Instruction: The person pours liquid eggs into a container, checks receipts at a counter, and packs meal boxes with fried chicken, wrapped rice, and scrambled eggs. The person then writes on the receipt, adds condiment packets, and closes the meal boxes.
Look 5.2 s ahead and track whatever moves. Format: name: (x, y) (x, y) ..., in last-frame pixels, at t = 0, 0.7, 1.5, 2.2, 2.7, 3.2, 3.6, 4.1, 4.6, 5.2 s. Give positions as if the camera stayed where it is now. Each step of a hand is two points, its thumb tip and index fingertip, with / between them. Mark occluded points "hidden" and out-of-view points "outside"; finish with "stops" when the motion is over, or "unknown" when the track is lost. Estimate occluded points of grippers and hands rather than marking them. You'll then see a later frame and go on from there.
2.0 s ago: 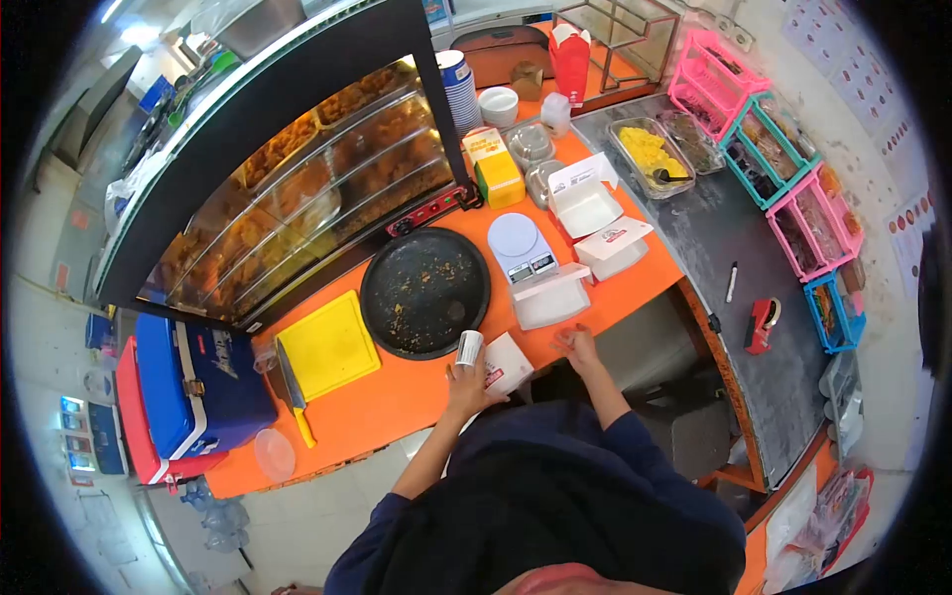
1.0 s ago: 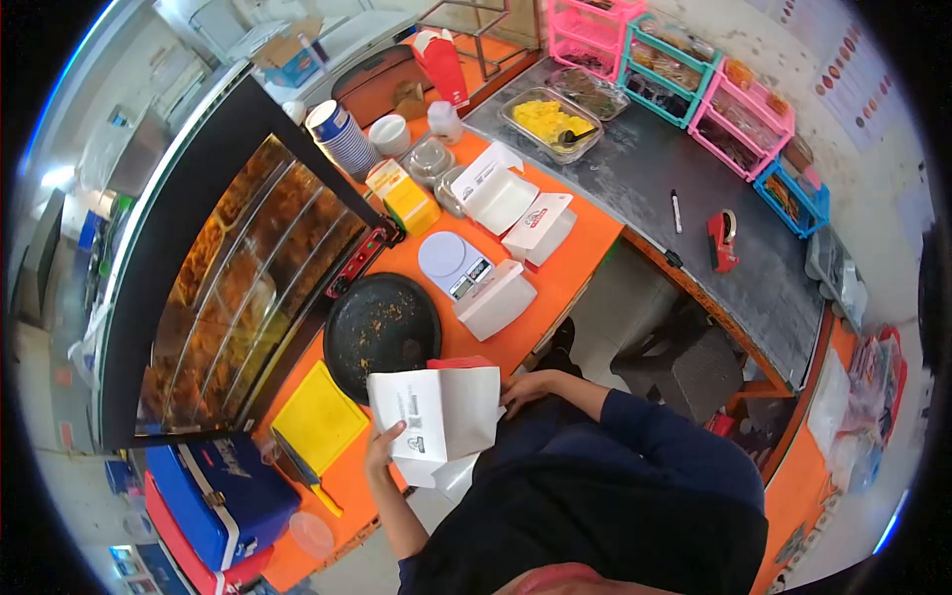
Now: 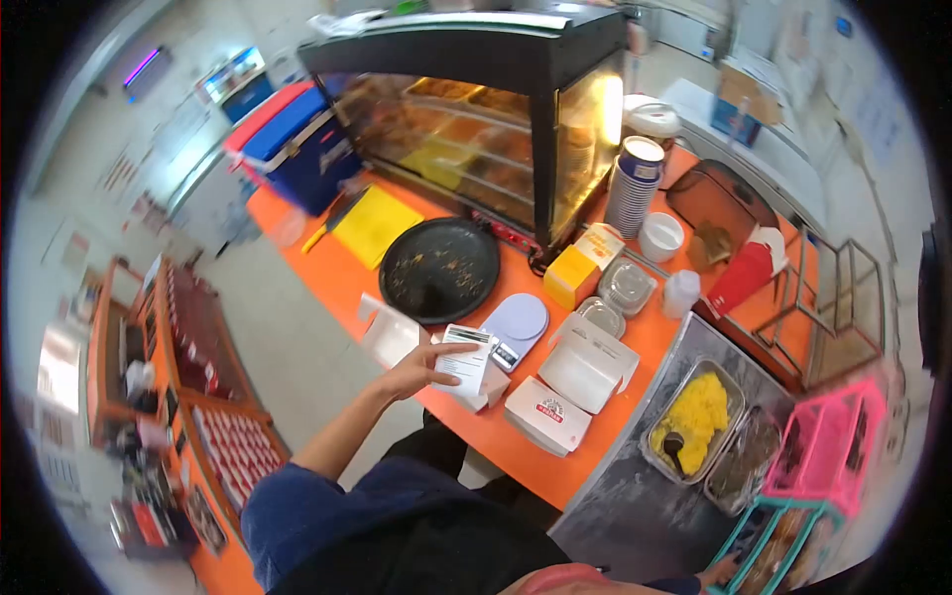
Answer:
white paper receipt: (464, 358) (580, 428) (479, 315) (410, 293) (414, 294) (409, 301) (407, 310) (403, 294) (434, 144) (342, 214)
sliding glass warmer door: (479, 141) (479, 141) (479, 141) (479, 141) (479, 141) (479, 141) (479, 141) (479, 141) (481, 146) (392, 122)
left hand: (455, 381)/(474, 342) (578, 456)/(594, 435) (489, 359)/(494, 327) (406, 326)/(408, 318) (416, 322)/(416, 316) (409, 330)/(412, 320) (408, 344)/(412, 330) (389, 304)/(399, 311) (428, 133)/(435, 151) (328, 217)/(344, 219)
right hand: (744, 502)/(747, 500) (704, 484)/(706, 468) (520, 355)/(569, 344) (482, 276)/(509, 267) (458, 307)/(467, 312) (430, 329)/(443, 327) (431, 321)/(448, 308) (491, 311)/(500, 278) (479, 258)/(484, 264) (500, 167)/(504, 150)

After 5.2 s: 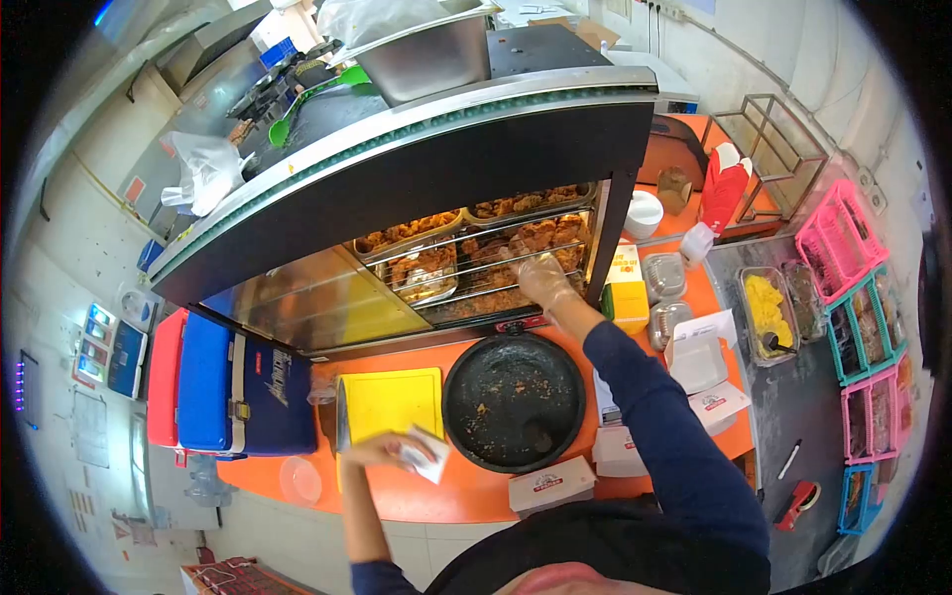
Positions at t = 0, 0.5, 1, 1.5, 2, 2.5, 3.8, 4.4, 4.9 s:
white paper receipt: (424, 454) (460, 498) (520, 471) (623, 422) (602, 430) (579, 439) (560, 494) (536, 478) (515, 452)
white and red meal box: (619, 451) (619, 451) (619, 451) (637, 440) (634, 446) (631, 457) stops
fried chicken piece: hidden (532, 272) (675, 385) (651, 458) (643, 452) hidden hidden hidden hidden
fried chicken piece: hidden hidden hidden hidden hidden (552, 236) (649, 416) (704, 366) (705, 370)
left hand: (415, 471)/(431, 456) (456, 511)/(462, 494) (521, 475)/(526, 464) (625, 443)/(624, 430) (621, 434)/(622, 427) (584, 455)/(585, 447) (565, 506)/(573, 498) (546, 491)/(549, 481) (524, 470)/(527, 458)
right hand: (523, 267)/(510, 246) (555, 280)/(527, 268) (695, 380)/(675, 359) (653, 463)/(655, 443) (653, 443)/(644, 429) (556, 267)/(551, 255) (672, 394)/(654, 394) (705, 354)/(708, 348) (481, 258)/(474, 240)

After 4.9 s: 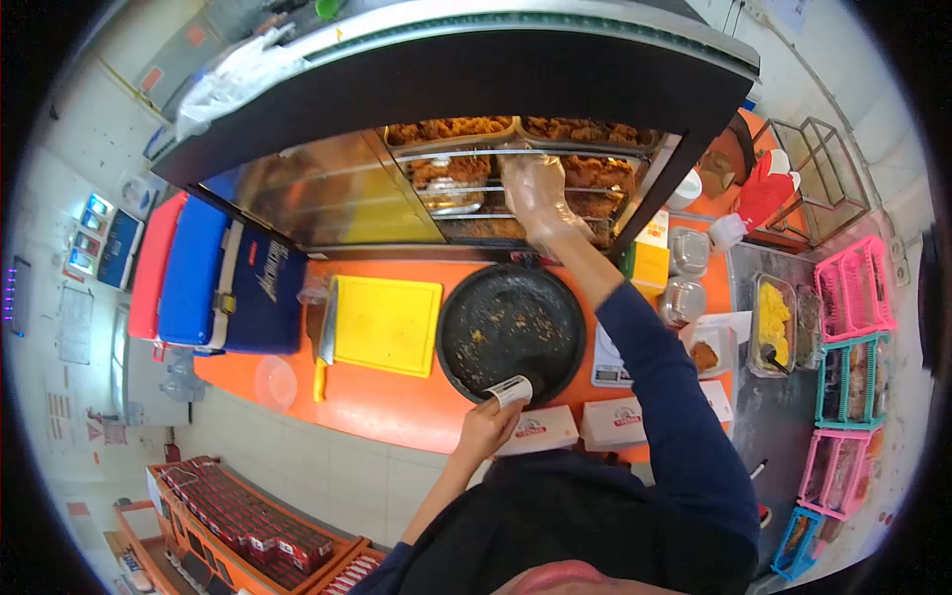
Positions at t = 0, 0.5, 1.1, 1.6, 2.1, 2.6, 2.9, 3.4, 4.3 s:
white paper receipt: (510, 391) (448, 410) (500, 409) (545, 408) (527, 417) (538, 413) (543, 412) (543, 413) (257, 210)
fried chicken piece: hidden (533, 170) (682, 391) hidden hidden hidden hidden hidden hidden
left hand: (515, 412)/(521, 401) (459, 419)/(461, 410) (504, 421)/(510, 411) (545, 425)/(554, 416) (538, 438)/(539, 421) (539, 443)/(545, 415) (546, 440)/(553, 412) (546, 435)/(550, 413) (250, 200)/(238, 186)
right hand: (521, 178)/(518, 158) (527, 162)/(526, 148) (688, 396)/(678, 372) (714, 409)/(722, 404) (710, 379)/(719, 376) (568, 156)/(576, 146) (556, 155)/(561, 142) (501, 202)/(471, 183) (566, 476)/(565, 464)

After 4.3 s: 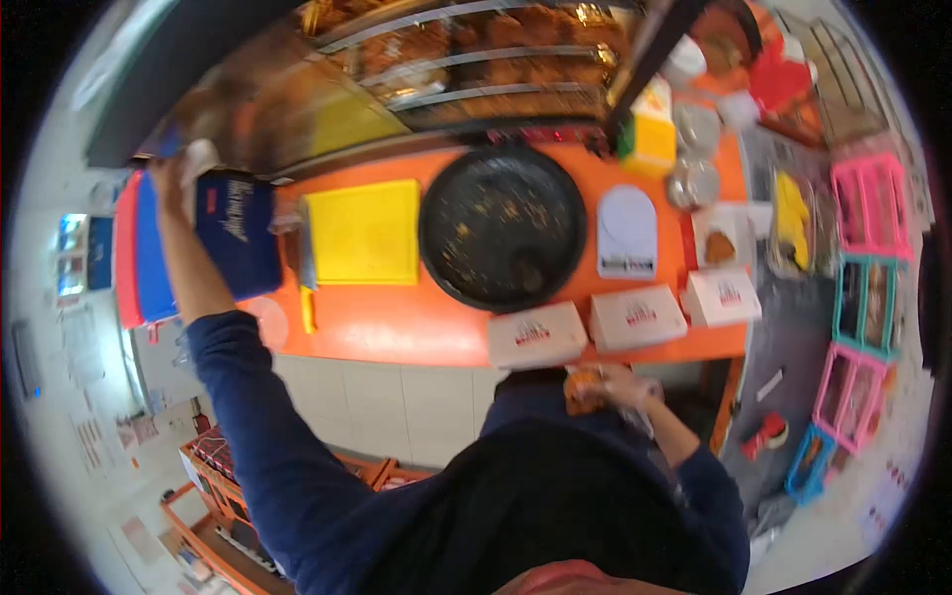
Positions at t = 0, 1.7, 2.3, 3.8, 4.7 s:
white paper receipt: (198, 156) (207, 158) (206, 163) (410, 180) (487, 350)
sliding glass warmer door: (290, 104) (290, 104) (290, 104) (482, 52) (464, 42)
fried chicken piece: (585, 390) hidden hidden hidden (569, 344)
left hand: (186, 149)/(173, 141) (194, 143)/(169, 141) (194, 146)/(167, 143) (385, 174)/(360, 115) (486, 361)/(488, 332)
right hand: (576, 388)/(575, 372) (468, 27)/(469, 11) (453, 44)/(447, 36) (543, 325)/(546, 304) (546, 371)/(541, 363)

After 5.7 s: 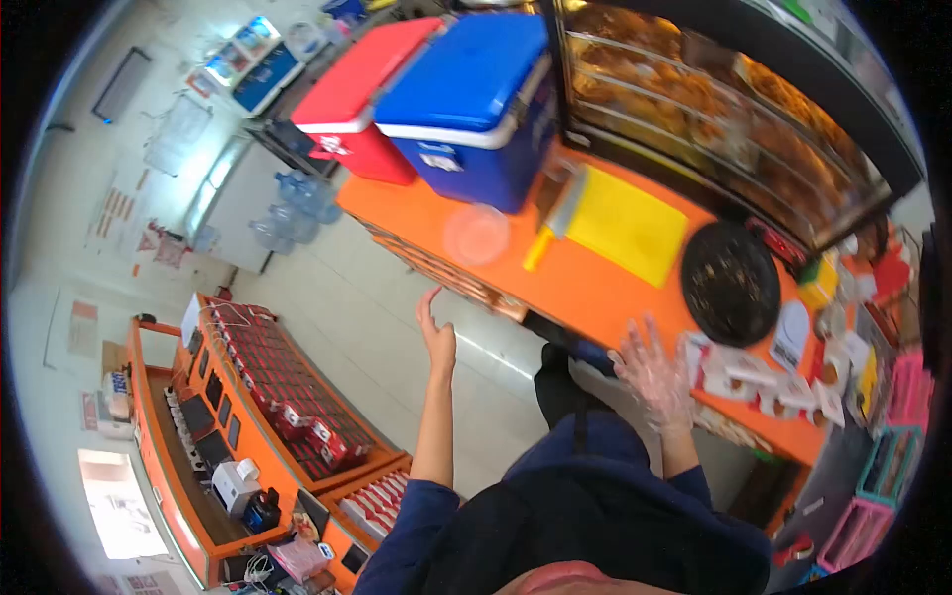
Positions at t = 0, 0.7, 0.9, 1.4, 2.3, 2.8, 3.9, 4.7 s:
red cooler lid: (361, 71) (374, 78) (378, 79) (363, 49) (449, 42) stops
white wrapped rice portions: hidden hidden hidden hidden hidden (370, 138) (357, 110) (311, 169)
left hand: (446, 321)/(436, 288) (313, 106)/(304, 110) (316, 89)/(322, 99) (279, 38)/(298, 40) (381, 102)/(398, 90) (380, 83)/(391, 79) (369, 98)/(384, 96) (378, 95)/(394, 97)
right hand: (684, 331)/(651, 315) (512, 100)/(499, 95) (434, 110)/(431, 103) (275, 78)/(288, 55) (337, 32)/(340, 24) (360, 141)/(371, 139) (352, 111)/(366, 103) (336, 155)/(352, 155)

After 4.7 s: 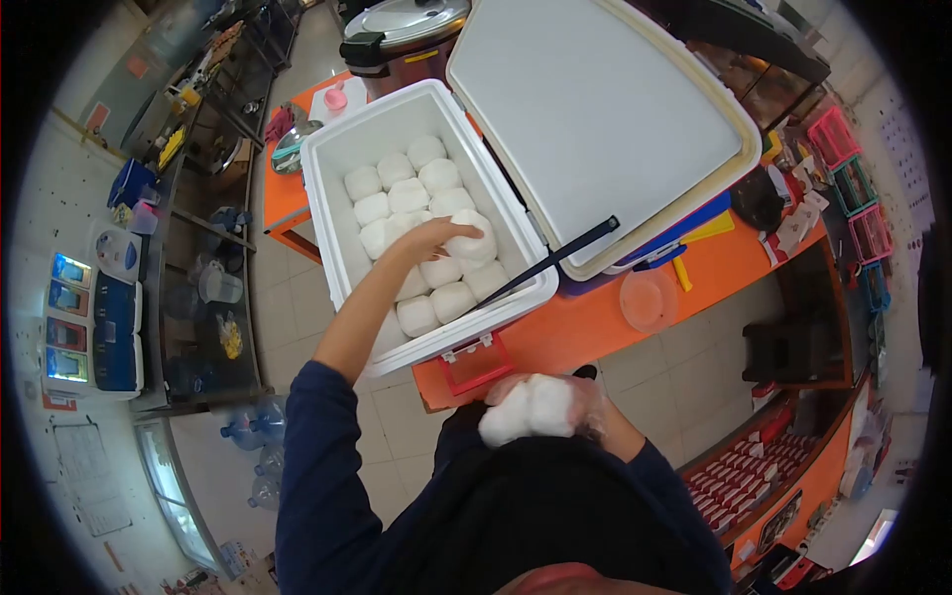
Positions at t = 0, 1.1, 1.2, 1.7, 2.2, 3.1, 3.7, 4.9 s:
red cooler lid: (595, 119) (430, 180) (413, 191) (425, 192) stops
white wrapped rice portions: (530, 409) (700, 313) (731, 328) (810, 362) (841, 389) (845, 255) (809, 223) hidden
white wrapped rice portions: (464, 238) (224, 213) (208, 255) (635, 303) (818, 272) (784, 241) (805, 235) (805, 171)
left hand: (478, 229)/(461, 221) (195, 241)/(224, 172) (193, 281)/(208, 214) (645, 317)/(619, 278) (819, 282)/(814, 261) (788, 233)/(776, 229) (807, 231)/(799, 224) (809, 174)/(803, 164)
right hand: (614, 353)/(563, 338) (736, 318)/(708, 286) (763, 329)/(737, 303) (826, 373)/(814, 347) (835, 380)/(846, 391) (849, 257)/(843, 250) (812, 217)/(805, 214) (835, 205)/(832, 207)

